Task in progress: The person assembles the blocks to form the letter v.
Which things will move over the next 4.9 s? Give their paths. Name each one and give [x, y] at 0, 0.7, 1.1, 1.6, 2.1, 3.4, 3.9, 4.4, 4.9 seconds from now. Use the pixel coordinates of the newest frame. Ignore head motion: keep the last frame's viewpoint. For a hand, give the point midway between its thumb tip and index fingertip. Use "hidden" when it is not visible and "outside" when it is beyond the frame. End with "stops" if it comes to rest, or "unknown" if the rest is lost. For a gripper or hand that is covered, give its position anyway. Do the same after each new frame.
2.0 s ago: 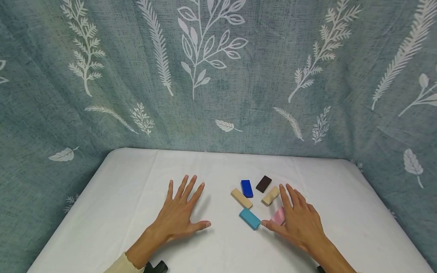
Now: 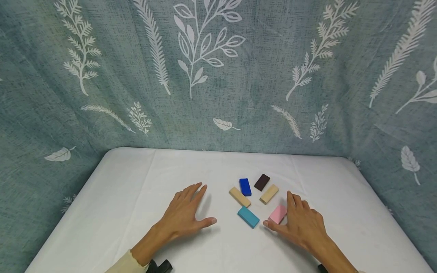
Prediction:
right hand: [280, 204] [280, 207] [281, 209] [281, 210] stops

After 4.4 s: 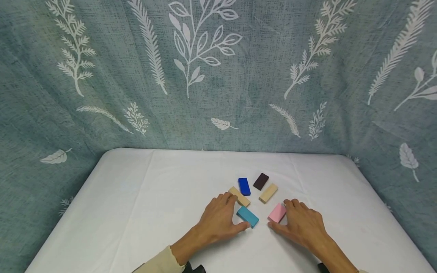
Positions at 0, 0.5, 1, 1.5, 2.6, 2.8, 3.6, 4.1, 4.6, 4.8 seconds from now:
left hand: [247, 208] [248, 209] [250, 209] [252, 209] stops

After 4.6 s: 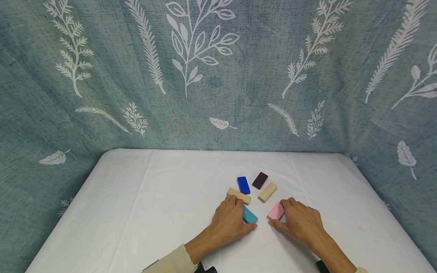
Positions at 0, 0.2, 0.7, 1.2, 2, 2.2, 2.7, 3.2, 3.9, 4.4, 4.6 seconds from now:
pink block: [276, 212] [276, 212] [276, 212] [276, 212] [277, 212] [276, 213] [273, 220] [264, 236] [251, 251] [248, 256] [247, 256]
right hand: [279, 211] [279, 211] [279, 212] [279, 212] [279, 212] [279, 212] [275, 220] [267, 236] [256, 250] [252, 255] [252, 256]

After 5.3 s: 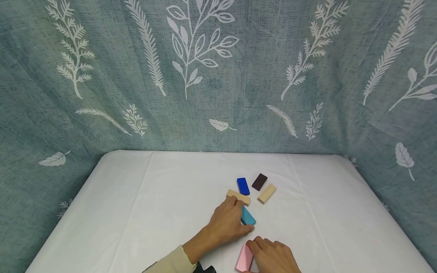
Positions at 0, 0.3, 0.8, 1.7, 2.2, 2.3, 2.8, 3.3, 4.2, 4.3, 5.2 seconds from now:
teal block: [247, 216] [247, 217] [247, 217] [244, 214] [234, 221] [232, 222] [226, 230] [226, 236] [224, 245] stops
left hand: [251, 212] [251, 212] [251, 212] [248, 210] [239, 216] [237, 218] [233, 225] [232, 232] [232, 240] stops

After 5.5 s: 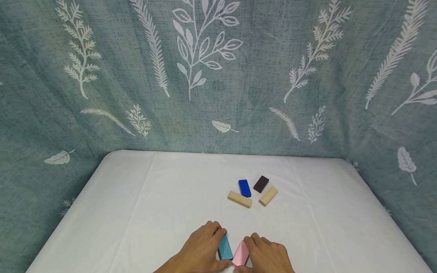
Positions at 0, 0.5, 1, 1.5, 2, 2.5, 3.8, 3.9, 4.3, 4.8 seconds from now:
teal block: [225, 247] [225, 248] [226, 247] [226, 247] [226, 247] [226, 245] [228, 245] [228, 245] [227, 245] [225, 237]
right hand: [244, 255] [245, 254] [245, 252] [245, 251] [246, 252] [246, 251] [247, 251] [246, 251] [249, 244] [262, 227]

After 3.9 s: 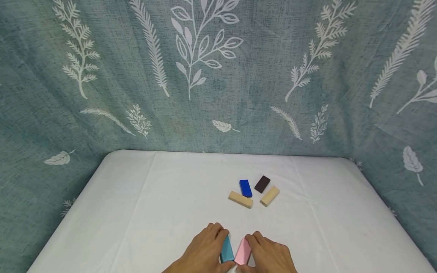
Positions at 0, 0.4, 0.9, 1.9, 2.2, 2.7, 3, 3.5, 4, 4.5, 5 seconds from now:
teal block: [227, 249] [227, 249] [224, 240] stops
left hand: [237, 244] [238, 243] [243, 246] [247, 254] stops
right hand: [247, 252] [249, 245] [263, 228] [276, 211] [277, 210] [279, 205] [281, 201] [282, 194] [280, 194] [278, 194] [276, 195]

